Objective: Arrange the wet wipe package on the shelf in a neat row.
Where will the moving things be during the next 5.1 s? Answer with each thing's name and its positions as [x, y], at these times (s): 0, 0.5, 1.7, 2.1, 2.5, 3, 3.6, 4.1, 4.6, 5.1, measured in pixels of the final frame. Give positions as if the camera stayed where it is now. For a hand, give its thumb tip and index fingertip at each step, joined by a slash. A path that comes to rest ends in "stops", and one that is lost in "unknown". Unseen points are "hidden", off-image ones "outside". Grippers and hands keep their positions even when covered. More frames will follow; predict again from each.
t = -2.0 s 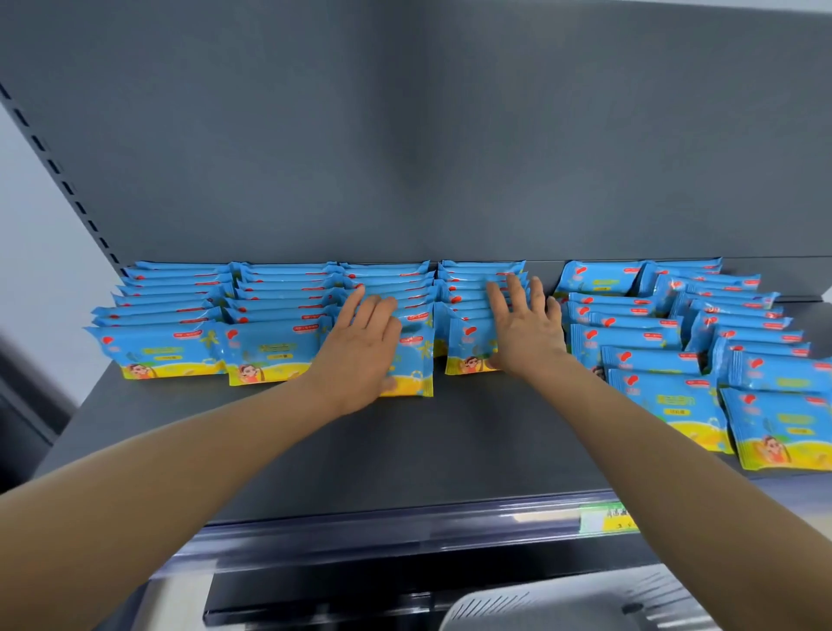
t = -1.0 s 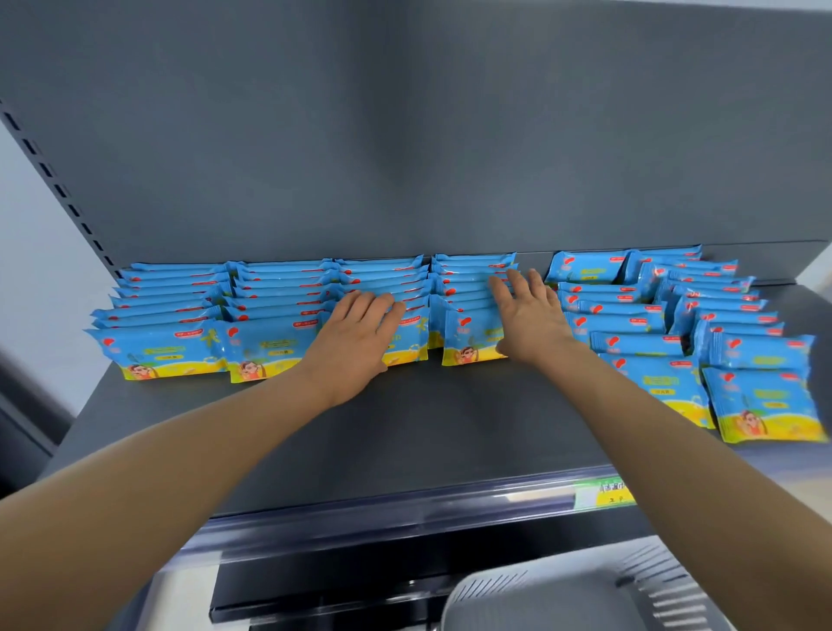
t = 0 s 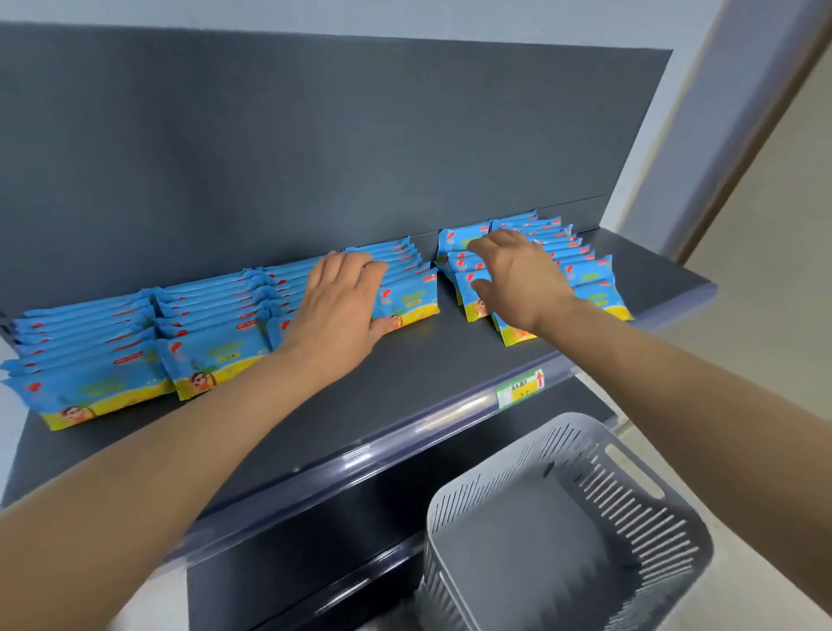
row of blue wet wipe packs: [397, 281] [397, 281] [403, 280] [404, 278] [413, 273] stops
row of blue wet wipe packs: [474, 273] [474, 273] [474, 273] [474, 273] [500, 283] [492, 285] [489, 282] [488, 283] [484, 278] [475, 273]
left hand: [385, 316]/[376, 268] [407, 297]/[383, 258] [390, 310]/[353, 265] [385, 307]/[355, 268] [502, 289]/[478, 242] [517, 314]/[493, 269] [515, 311]/[488, 270] [513, 311]/[487, 269] [501, 305]/[480, 266] [491, 291]/[467, 250]
right hand: [478, 275]/[474, 244] [467, 256]/[464, 245] [433, 291]/[425, 270] [433, 290]/[426, 272] [489, 256]/[479, 231] [494, 278]/[471, 252] [483, 268]/[469, 271] [477, 273]/[463, 266] [476, 264]/[470, 255] [467, 253]/[459, 243]

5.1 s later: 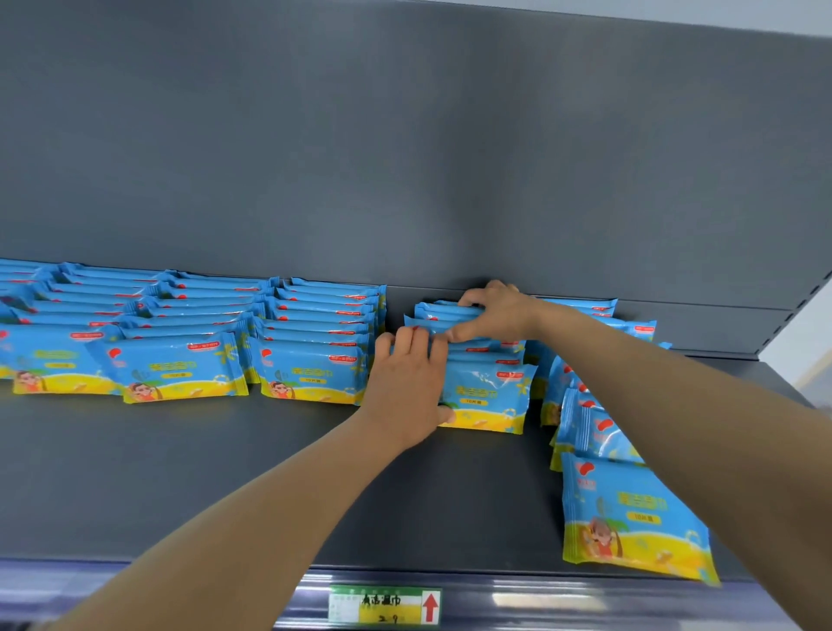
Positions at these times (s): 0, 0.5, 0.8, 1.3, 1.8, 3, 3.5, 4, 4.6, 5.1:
row of blue wet wipe packs: [471, 364] [442, 351] [442, 352] [443, 351] [439, 353] stops
left hand: [456, 406]/[439, 331] [437, 392]/[416, 318] [439, 394]/[429, 311] [438, 391]/[431, 306] [422, 397]/[419, 308] [403, 377]/[399, 318] [409, 378]/[406, 320] [408, 385]/[399, 302] [410, 381]/[397, 298] [417, 392]/[402, 300]
right hand: [444, 335]/[454, 315] [485, 284]/[478, 275] [496, 299]/[486, 291] [478, 295]/[473, 299] [456, 375]/[481, 328] [464, 384]/[472, 360] [466, 383]/[476, 357] [462, 388]/[479, 332] [457, 386]/[467, 331] [501, 359]/[505, 324]

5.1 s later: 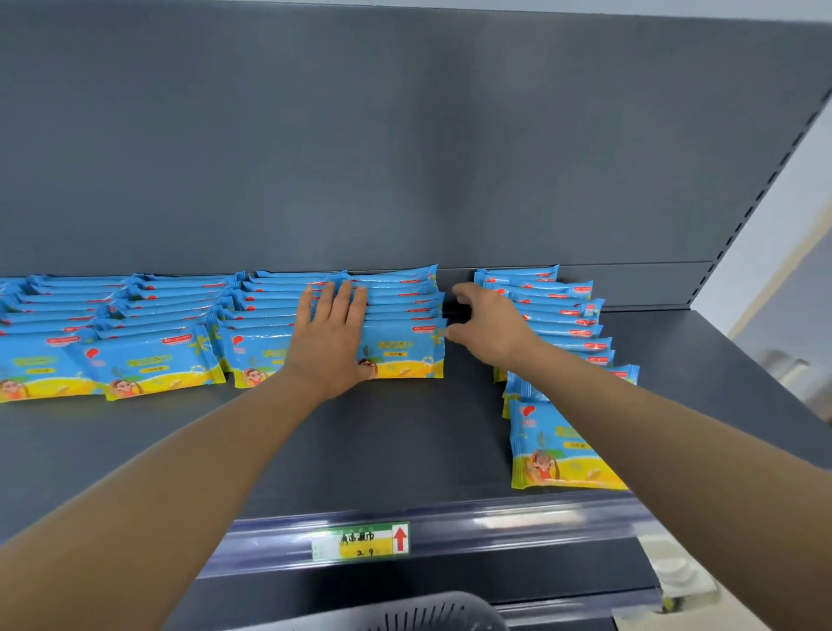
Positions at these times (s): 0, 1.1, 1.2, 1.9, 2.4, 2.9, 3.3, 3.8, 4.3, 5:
row of blue wet wipe packs: [556, 341] [559, 362] [554, 358] [532, 345] [513, 332] [504, 333] stops
blue and yellow wet wipe pack: [567, 448] [576, 453] [571, 450] [555, 418] [523, 388] [523, 391] [520, 391] [502, 390] [393, 385] [390, 372]
left hand: [381, 363]/[359, 281] [582, 468]/[582, 378] [577, 467]/[573, 371] [570, 416]/[545, 336] [534, 392]/[512, 329] [531, 391]/[510, 326] [525, 393]/[506, 331] [503, 392]/[496, 345] [385, 395]/[374, 361] [382, 368]/[374, 330]
right hand: [451, 325]/[454, 294] [633, 366]/[622, 329] [620, 357]/[610, 326] [581, 336]/[575, 281] [551, 305]/[547, 286] [533, 300]/[528, 287] [535, 288]/[535, 283] [550, 341]/[539, 323] [525, 360]/[522, 327] [518, 348]/[499, 325]

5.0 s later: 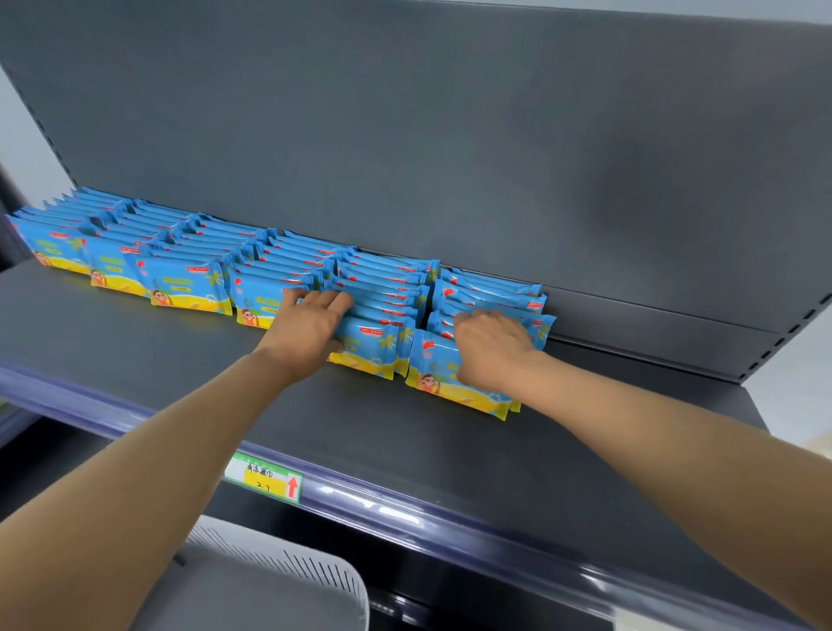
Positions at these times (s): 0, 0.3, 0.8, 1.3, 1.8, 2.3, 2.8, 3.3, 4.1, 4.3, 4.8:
blue and yellow wet wipe pack: [359, 346] [358, 348] [280, 329] [278, 317] [267, 315] stops
left hand: [343, 339]/[347, 303] [339, 339]/[342, 312] [256, 319]/[264, 302] [269, 308]/[270, 268] [373, 335]/[381, 281] [451, 380]/[471, 312] [453, 371]/[463, 293] [459, 378]/[475, 299] [469, 375]/[476, 294] stops
right hand: [472, 358]/[465, 331] [459, 358]/[459, 320] [390, 311]/[388, 298] [380, 304]/[380, 294] [452, 289]/[467, 277] [523, 309]/[527, 327] [518, 307]/[516, 312] [495, 335]/[504, 352] [522, 301]/[521, 301] stops

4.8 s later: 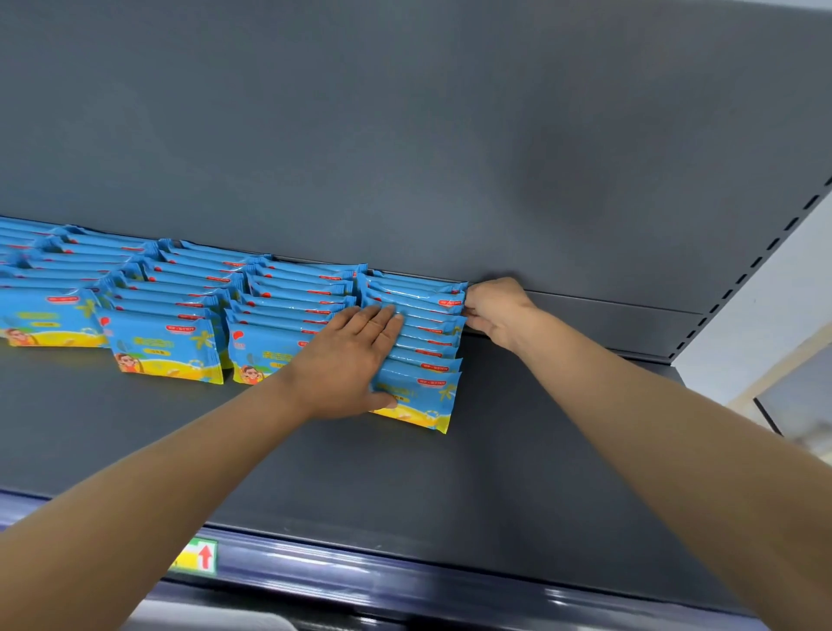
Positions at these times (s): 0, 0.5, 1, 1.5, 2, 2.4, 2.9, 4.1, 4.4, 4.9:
blue and yellow wet wipe pack: [410, 394] [409, 395] [409, 397] [406, 395] [406, 394] [406, 395] [399, 396] [106, 447] outside outside
left hand: [405, 393]/[404, 304] [405, 393]/[403, 304] [394, 400]/[402, 302] [391, 397]/[388, 299] [393, 394]/[382, 299] [393, 402]/[396, 303] [352, 401]/[358, 353] [32, 452]/[29, 433] outside outside
right hand: [459, 301]/[453, 298] [442, 298]/[447, 297] [444, 320]/[444, 318] [445, 324]/[447, 318] [482, 313]/[474, 313] [458, 323]/[440, 317] [433, 296]/[416, 288] [189, 337]/[182, 315] [49, 364]/[54, 336] [84, 354]/[94, 321]

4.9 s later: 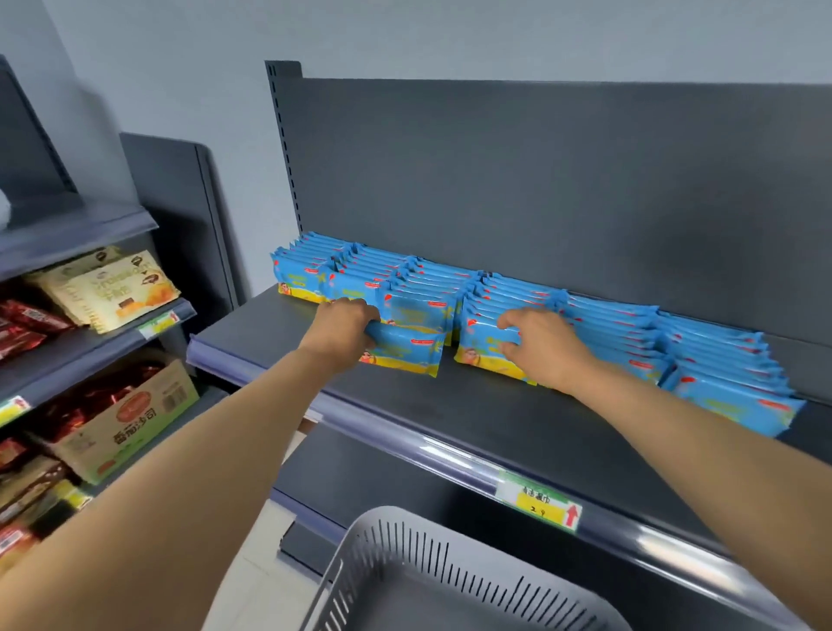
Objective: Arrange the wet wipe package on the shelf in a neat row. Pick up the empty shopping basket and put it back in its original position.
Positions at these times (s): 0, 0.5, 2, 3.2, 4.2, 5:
gray plastic shopping basket: [455, 592] [455, 592] [455, 592] outside outside hidden
blue and yellow wet wipe pack: [400, 349] [407, 324] [381, 308] [400, 348] [400, 348] hidden
left hand: [370, 334]/[373, 321] [387, 315]/[393, 304] [403, 349]/[414, 333] outside/[324, 580] [400, 599]/outside outside
right hand: [502, 341]/[498, 320] [500, 340]/[496, 314] [502, 333]/[506, 300] outside outside unknown

